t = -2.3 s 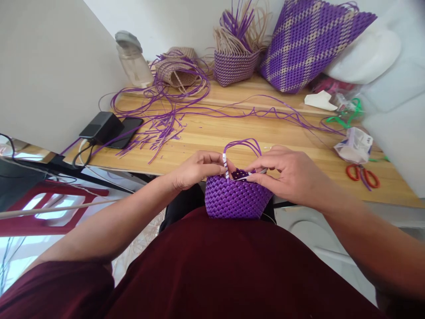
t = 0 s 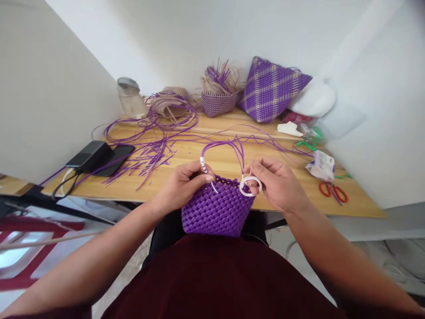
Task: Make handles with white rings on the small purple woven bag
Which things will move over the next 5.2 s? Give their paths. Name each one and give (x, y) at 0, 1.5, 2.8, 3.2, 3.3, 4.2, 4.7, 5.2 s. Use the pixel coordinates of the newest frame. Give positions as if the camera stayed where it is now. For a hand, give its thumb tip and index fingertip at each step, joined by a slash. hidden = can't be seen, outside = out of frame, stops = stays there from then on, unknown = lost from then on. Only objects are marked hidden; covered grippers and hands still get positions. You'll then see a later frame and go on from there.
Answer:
small purple woven bag: (216, 208) (220, 169) (229, 165) (226, 166) (224, 167) (224, 185) (223, 181) (216, 182)
white tape roll: (250, 186) (281, 170) hidden hidden hidden hidden hidden hidden
left hand: (215, 176)/(212, 180) (205, 151)/(203, 154) (207, 162)/(208, 159) (208, 165)/(204, 163) (204, 166)/(202, 165) (210, 172)/(212, 162) (210, 168)/(210, 171) (204, 158)/(205, 161)
right hand: (249, 160)/(246, 173) (279, 164)/(279, 160) unknown

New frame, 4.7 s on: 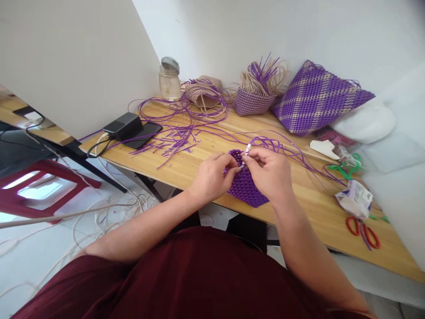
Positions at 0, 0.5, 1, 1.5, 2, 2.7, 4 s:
small purple woven bag: (247, 184) (239, 183) (238, 182) (241, 184) (247, 185) (251, 187) (251, 185)
left hand: (237, 168)/(236, 170) (233, 156)/(232, 159) (242, 163)/(239, 165) (242, 154)/(241, 160) (242, 167)/(243, 168) (249, 164)/(249, 165) (244, 162)/(242, 164)
right hand: (244, 157)/(242, 158) (245, 159)/(240, 158) (246, 161)/(239, 162) (247, 158)/(245, 158) (249, 169)/(244, 170) (249, 172)/(249, 173) (256, 161)/(253, 171)

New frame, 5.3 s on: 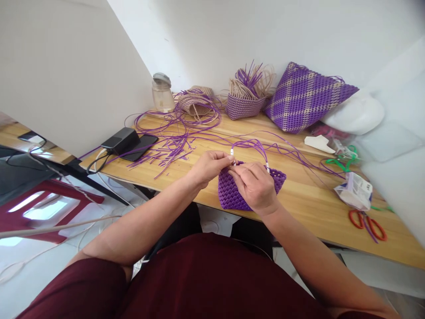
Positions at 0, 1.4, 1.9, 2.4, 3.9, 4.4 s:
small purple woven bag: (244, 188) (245, 196) (246, 199) (243, 201) (264, 186) (261, 191)
red-handled scissors: (366, 222) (366, 222) (366, 222) (366, 222) (362, 222) (380, 223)
left hand: (242, 158)/(237, 165) (239, 168)/(235, 170) (246, 180)/(241, 178) (244, 180)/(241, 178) (238, 176)/(243, 178) (235, 190)/(236, 188)
right hand: (235, 173)/(231, 169) (241, 168)/(240, 167) (238, 166)/(239, 167) (233, 167)/(233, 166) (353, 217)/(366, 229) (357, 229)/(361, 229)

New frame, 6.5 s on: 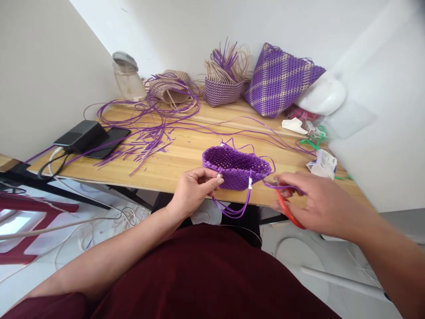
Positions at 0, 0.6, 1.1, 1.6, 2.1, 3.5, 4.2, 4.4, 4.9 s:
small purple woven bag: (236, 168) (223, 168) (217, 170) (213, 163) (205, 153) (194, 151) (197, 157) stops
red-handled scissors: (284, 197) (240, 181) (236, 181) (234, 177) (228, 163) (206, 174) (199, 193) stops
left hand: (224, 179)/(218, 179) (219, 179)/(216, 180) (216, 185)/(220, 182) (216, 176)/(214, 176) (211, 164)/(205, 165) (180, 156)/(187, 167) (183, 165)/(187, 177) (184, 166)/(188, 176) (187, 169)/(189, 176)
right hand: (277, 197)/(281, 191) (238, 182)/(251, 178) (237, 179)/(247, 177) (235, 175)/(244, 173) (231, 159)/(237, 154) (207, 172)/(216, 168) (184, 187)/(200, 208) (184, 187)/(197, 209) (187, 186)/(196, 209)

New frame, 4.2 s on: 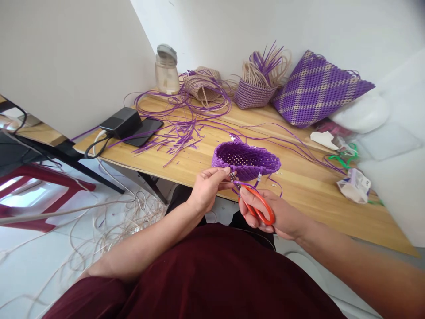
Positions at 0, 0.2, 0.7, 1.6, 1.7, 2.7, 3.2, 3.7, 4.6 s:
red-handled scissors: (251, 198) (252, 200) (250, 201) (254, 205) (257, 192) (264, 192) (282, 192) (357, 158) (260, 172)
left hand: (233, 167)/(231, 178) (233, 168)/(232, 178) (236, 171)/(233, 178) (229, 165)/(233, 170) (236, 171)/(234, 170) (237, 173)/(226, 174) (222, 136)/(227, 123) (266, 149)/(253, 153) (260, 143)/(252, 150)
right hand: (239, 190)/(247, 212) (240, 191)/(244, 213) (240, 189)/(242, 213) (243, 201)/(256, 208) (253, 192)/(266, 194) (248, 196)/(257, 198) (268, 194)/(280, 193) (319, 158)/(332, 158) (258, 175)/(264, 173)

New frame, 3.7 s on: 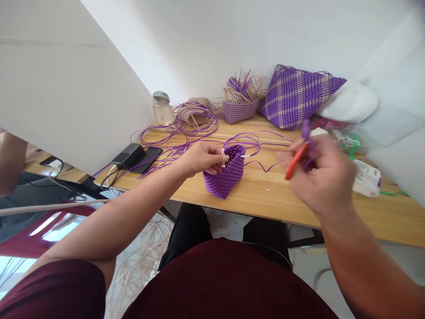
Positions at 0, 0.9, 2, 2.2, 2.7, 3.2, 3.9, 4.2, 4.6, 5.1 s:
small purple woven bag: (224, 175) (229, 172) (232, 173) (233, 173) (234, 174) (235, 176) (234, 174) (231, 171) (224, 166) (219, 169)
red-handled scissors: (300, 153) (242, 179) (251, 185) (255, 186) (255, 185) (258, 181) (277, 179) (319, 182) (334, 187) (339, 185)
left hand: (233, 158)/(225, 164) (231, 153)/(227, 160) (236, 160)/(231, 163) (237, 161)/(232, 164) (237, 162)/(234, 165) (238, 167)/(238, 169) (235, 157)/(234, 160) (229, 149)/(227, 154) (213, 147)/(213, 149) (212, 164)/(209, 152)
right hand: (272, 159)/(284, 157) (238, 181)/(246, 179) (242, 186)/(262, 192) (243, 189)/(269, 195) (242, 189)/(267, 192) (247, 189)/(266, 188) (271, 182)/(281, 188) (312, 183)/(318, 188) (338, 186)/(333, 186) (344, 156)/(333, 161)

